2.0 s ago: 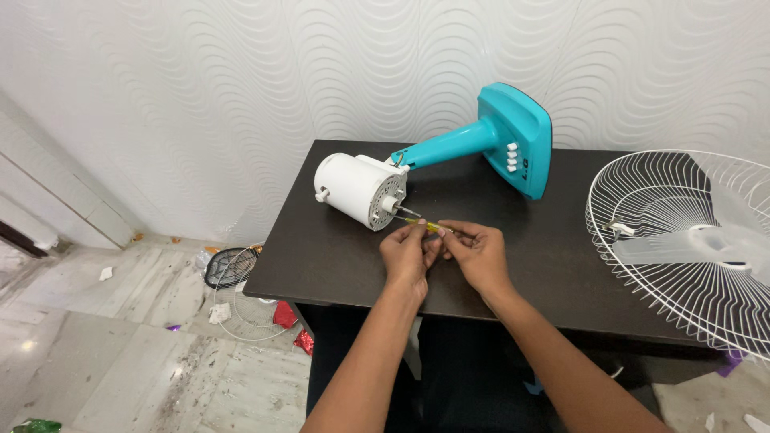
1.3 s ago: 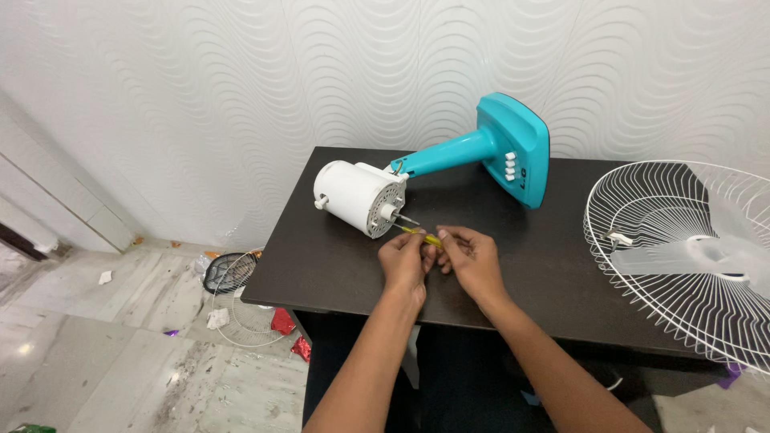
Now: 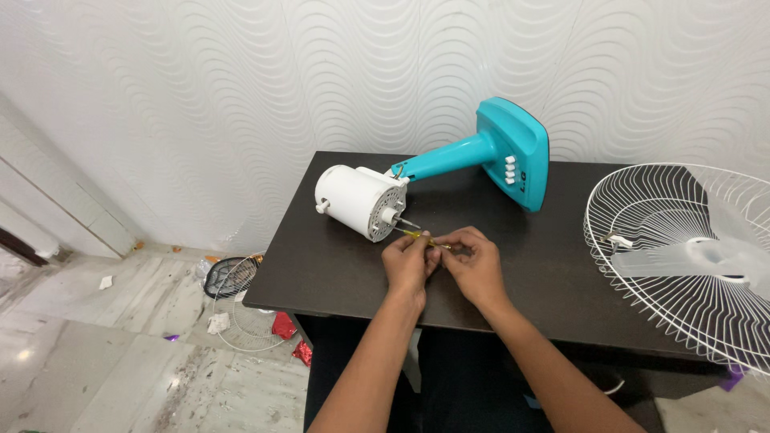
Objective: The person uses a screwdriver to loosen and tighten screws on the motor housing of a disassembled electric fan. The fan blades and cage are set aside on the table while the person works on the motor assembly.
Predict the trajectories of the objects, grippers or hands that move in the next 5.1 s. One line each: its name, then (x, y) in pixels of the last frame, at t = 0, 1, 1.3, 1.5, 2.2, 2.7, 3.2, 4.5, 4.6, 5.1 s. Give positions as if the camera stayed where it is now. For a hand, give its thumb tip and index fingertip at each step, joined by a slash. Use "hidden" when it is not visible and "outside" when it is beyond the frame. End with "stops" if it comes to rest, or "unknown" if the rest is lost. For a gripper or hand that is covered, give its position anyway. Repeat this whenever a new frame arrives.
yellow screwdriver: (422, 238) (423, 237) (424, 239) (423, 237) (424, 237) (423, 237) (416, 258) (351, 237) (353, 240) (449, 247)
small metal screw: hidden hidden hidden hidden hidden hidden hidden (413, 227) (430, 249) (614, 240)
left hand: (426, 233)/(429, 235) (427, 230)/(433, 236) (425, 234)/(429, 234) (427, 231)/(430, 236) (423, 232)/(426, 235) (425, 232)/(428, 235) (416, 246)/(427, 246) (370, 243)/(351, 204) (370, 242)/(353, 206) (451, 258)/(452, 241)
right hand: (438, 250)/(436, 240) (440, 246)/(436, 238) (441, 247)/(440, 242) (442, 245)/(442, 232) (440, 245)/(438, 241) (438, 247)/(439, 232) (452, 232)/(441, 235) (413, 237)/(421, 233) (437, 244)/(433, 226) (621, 241)/(624, 236)

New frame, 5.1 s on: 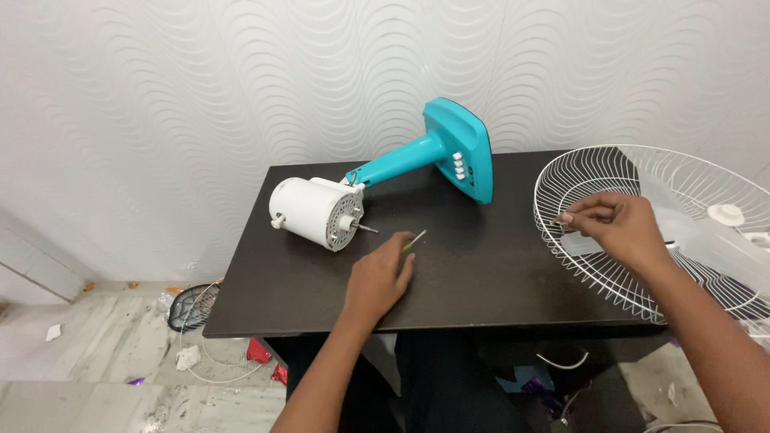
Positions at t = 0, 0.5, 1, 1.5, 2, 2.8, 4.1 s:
yellow screwdriver: (407, 247) (460, 254) stops
small metal screw: (559, 220) (554, 230) (550, 226) (546, 222) (542, 218) (550, 228) hidden
left hand: (410, 257)/(409, 240) (460, 264)/(460, 243) stops
right hand: (565, 221)/(568, 216) (560, 233)/(556, 229) (565, 236)/(560, 233) (584, 232)/(580, 231) (543, 213)/(541, 211) (544, 215)/(542, 213) (549, 221)/(545, 227)

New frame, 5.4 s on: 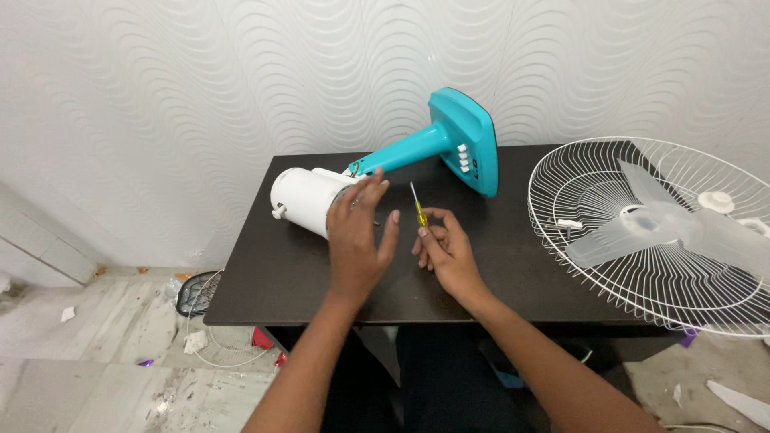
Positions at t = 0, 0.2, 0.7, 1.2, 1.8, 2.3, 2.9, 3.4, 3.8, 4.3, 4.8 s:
yellow screwdriver: (421, 215) (413, 228) (385, 248) (365, 236) (364, 236) (364, 235) (354, 232) (353, 232) (359, 235) (352, 234) (353, 233)
left hand: (396, 216)/(384, 185) (353, 224)/(313, 170) (341, 224)/(286, 174) (333, 219)/(283, 176) stops
right hand: (420, 231)/(418, 214) (421, 233)/(413, 226) (386, 249)/(383, 249) (364, 238)/(364, 235) (362, 238)/(363, 235) (361, 238)/(363, 234) (360, 245)/(356, 227) (365, 246)/(355, 228) (357, 242)/(360, 228) (366, 245)/(351, 231) (357, 245)/(356, 232)

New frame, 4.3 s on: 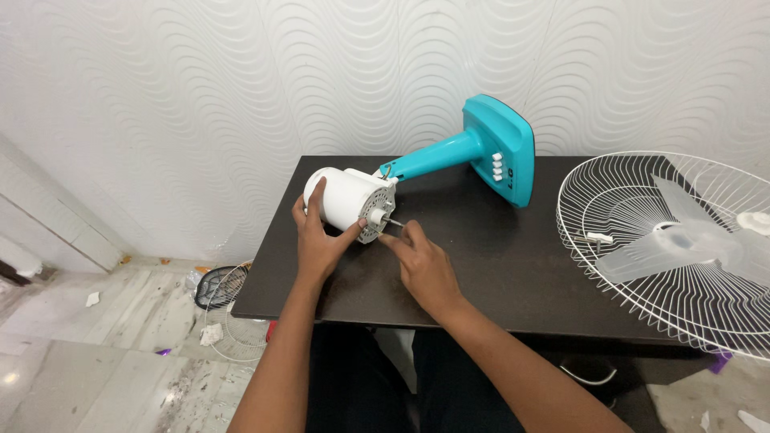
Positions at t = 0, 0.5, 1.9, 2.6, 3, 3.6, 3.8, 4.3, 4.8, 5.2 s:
right hand: (399, 250)/(384, 234) (389, 249)/(389, 235) (386, 245)/(388, 233) (383, 253)/(389, 241) (393, 244)/(396, 241) (398, 247)/(390, 228) (390, 242)/(395, 242) stops

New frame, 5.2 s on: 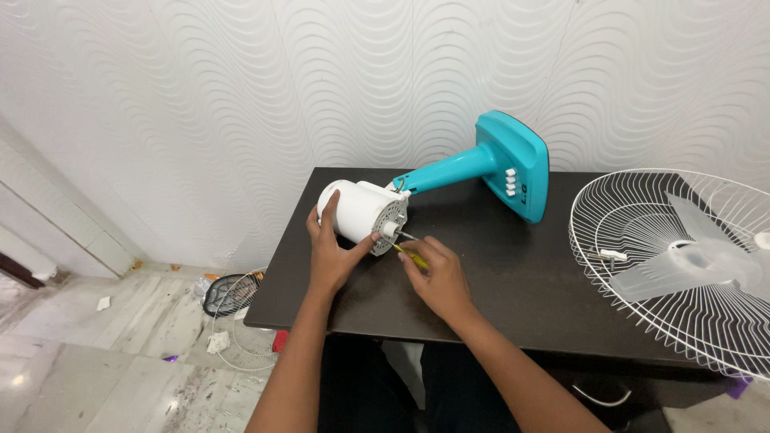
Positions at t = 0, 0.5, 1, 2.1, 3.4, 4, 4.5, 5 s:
left hand: (379, 238)/(333, 190) (378, 238)/(334, 191) (379, 239)/(334, 191) (378, 239)/(334, 190) (378, 238)/(334, 190) (384, 260)/(385, 260) (412, 246)/(422, 253) (407, 249)/(415, 250)
right hand: (402, 256)/(403, 247) (405, 251)/(409, 249) (404, 250)/(407, 247) (399, 256)/(404, 248) (401, 258)/(401, 247) (406, 261)/(400, 247) (419, 244)/(422, 240) (428, 259)/(431, 276)

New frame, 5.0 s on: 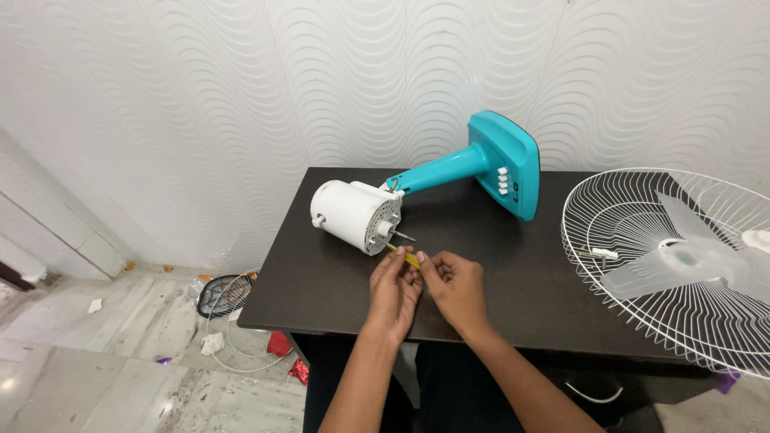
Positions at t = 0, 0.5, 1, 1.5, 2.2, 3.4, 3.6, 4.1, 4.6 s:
right hand: (421, 257)/(425, 274) (424, 257)/(426, 251) stops

